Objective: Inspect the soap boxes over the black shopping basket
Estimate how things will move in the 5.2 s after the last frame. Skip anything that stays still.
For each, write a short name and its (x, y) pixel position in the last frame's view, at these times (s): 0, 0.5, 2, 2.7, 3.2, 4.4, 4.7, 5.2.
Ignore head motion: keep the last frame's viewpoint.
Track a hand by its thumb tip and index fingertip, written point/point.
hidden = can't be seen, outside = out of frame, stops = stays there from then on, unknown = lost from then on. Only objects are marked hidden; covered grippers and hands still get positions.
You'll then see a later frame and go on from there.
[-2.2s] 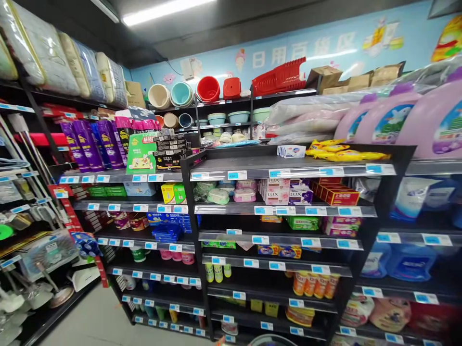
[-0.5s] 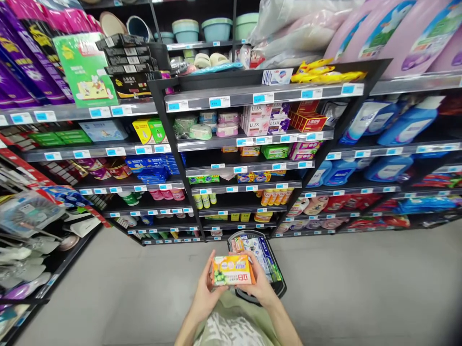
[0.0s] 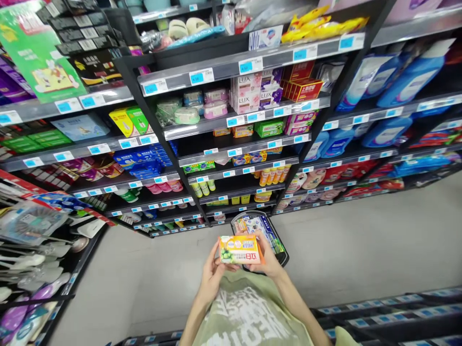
orange and white soap box: (240, 249) (240, 248) (243, 240) (245, 238) (245, 237) (244, 237) (245, 237) (235, 240)
left hand: (224, 262)/(217, 238) (223, 257)/(216, 236) (235, 255)/(224, 234) (232, 254)/(225, 246) (231, 255)/(228, 247) (230, 254)/(228, 249) (231, 255)/(229, 249) (231, 255)/(216, 232)

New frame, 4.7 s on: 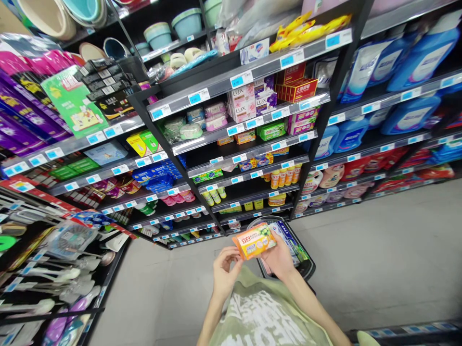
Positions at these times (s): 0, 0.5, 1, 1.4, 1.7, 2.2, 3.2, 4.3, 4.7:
orange and white soap box: (255, 241) (245, 245) (236, 255) (244, 259) (253, 252) (256, 252) (253, 259) (237, 254) (237, 251)
left hand: (242, 260)/(240, 254) (243, 260)/(226, 238) (243, 267)/(229, 249) (245, 269)/(237, 247) (244, 264)/(235, 242) (243, 266)/(236, 245) (241, 265)/(237, 248) (236, 269)/(215, 242) (237, 265)/(215, 239)
right hand: (268, 231)/(260, 227) (259, 237)/(247, 231) (245, 244)/(239, 237) (247, 256)/(236, 238) (263, 236)/(239, 239) (266, 234)/(240, 237) (267, 252)/(238, 238) (250, 275)/(243, 236) (249, 269)/(243, 236)

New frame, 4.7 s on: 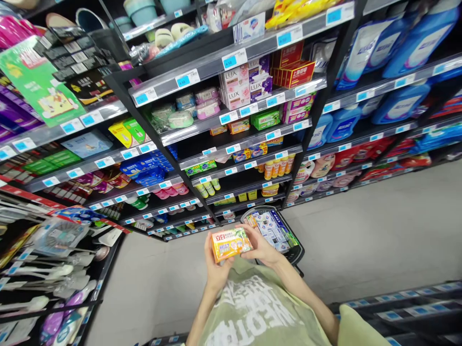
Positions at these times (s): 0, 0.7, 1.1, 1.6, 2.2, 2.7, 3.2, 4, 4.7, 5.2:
orange and white soap box: (231, 243) (236, 241) (236, 241) (234, 240) (229, 239) (234, 240) (252, 245) (249, 246) (248, 248) (264, 254)
left hand: (231, 256)/(209, 232) (217, 246)/(223, 239) (219, 244)/(225, 240) (217, 244)/(220, 235) (214, 239)/(209, 226) (231, 243)/(214, 227) (247, 251)/(250, 247) (245, 258)/(250, 262) (247, 257)/(254, 257) (257, 270)/(264, 266)
right hand: (243, 260)/(237, 227) (251, 233)/(235, 238) (250, 229)/(234, 241) (248, 233)/(238, 238) (242, 254)/(240, 224) (245, 249)/(244, 229) (256, 245)/(259, 240) (261, 246)/(258, 245) (249, 234)/(241, 233) (254, 231)/(242, 238)

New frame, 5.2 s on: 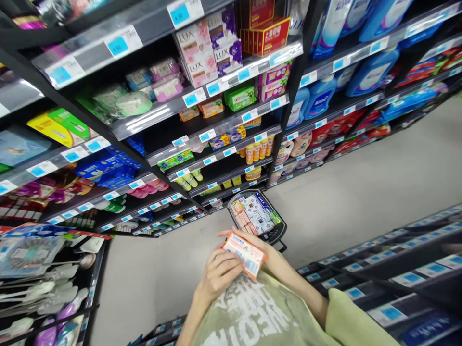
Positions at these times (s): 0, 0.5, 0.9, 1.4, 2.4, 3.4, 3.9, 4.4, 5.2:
orange and white soap box: (244, 254) (245, 255) (246, 256) (246, 255) (245, 255) (217, 242) (217, 240) (218, 239) (227, 239)
left hand: (238, 271)/(244, 266) (239, 272)/(245, 269) (239, 272)/(245, 267) (239, 272)/(245, 268) (239, 272)/(246, 267) (214, 248)/(195, 235) (212, 246)/(200, 236) (213, 246)/(201, 235) (221, 250)/(224, 234)
right hand: (232, 230)/(221, 239) (233, 233)/(222, 240) (233, 233)/(222, 239) (232, 234)/(221, 238) (232, 233)/(220, 237) (229, 245)/(221, 234) (229, 237)/(225, 232) (230, 236)/(225, 231) (231, 231)/(233, 236)

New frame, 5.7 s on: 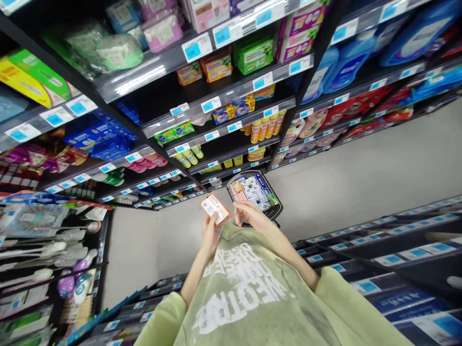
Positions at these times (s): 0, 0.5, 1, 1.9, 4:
orange and white soap box: (215, 210) (213, 206) (208, 203) (208, 191) hidden
left hand: (218, 211)/(219, 209) (216, 207)/(218, 206) (212, 205)/(211, 202) (206, 203)/(191, 181) (185, 79)/(180, 73)

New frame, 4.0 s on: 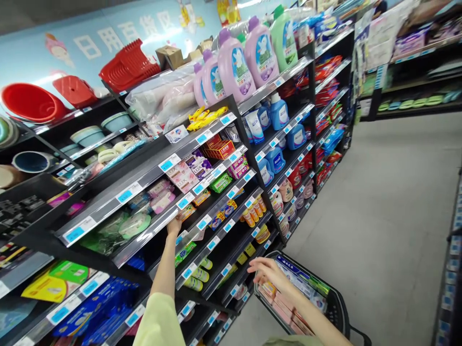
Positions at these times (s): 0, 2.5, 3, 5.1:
orange and white soap box: (273, 291) (273, 291) (273, 291) outside
left hand: (186, 214)/(181, 212) outside (261, 317)/(264, 318) outside/(274, 342)
right hand: (254, 264)/(250, 265) (303, 335)/(304, 322) (269, 289)/(274, 277) unknown

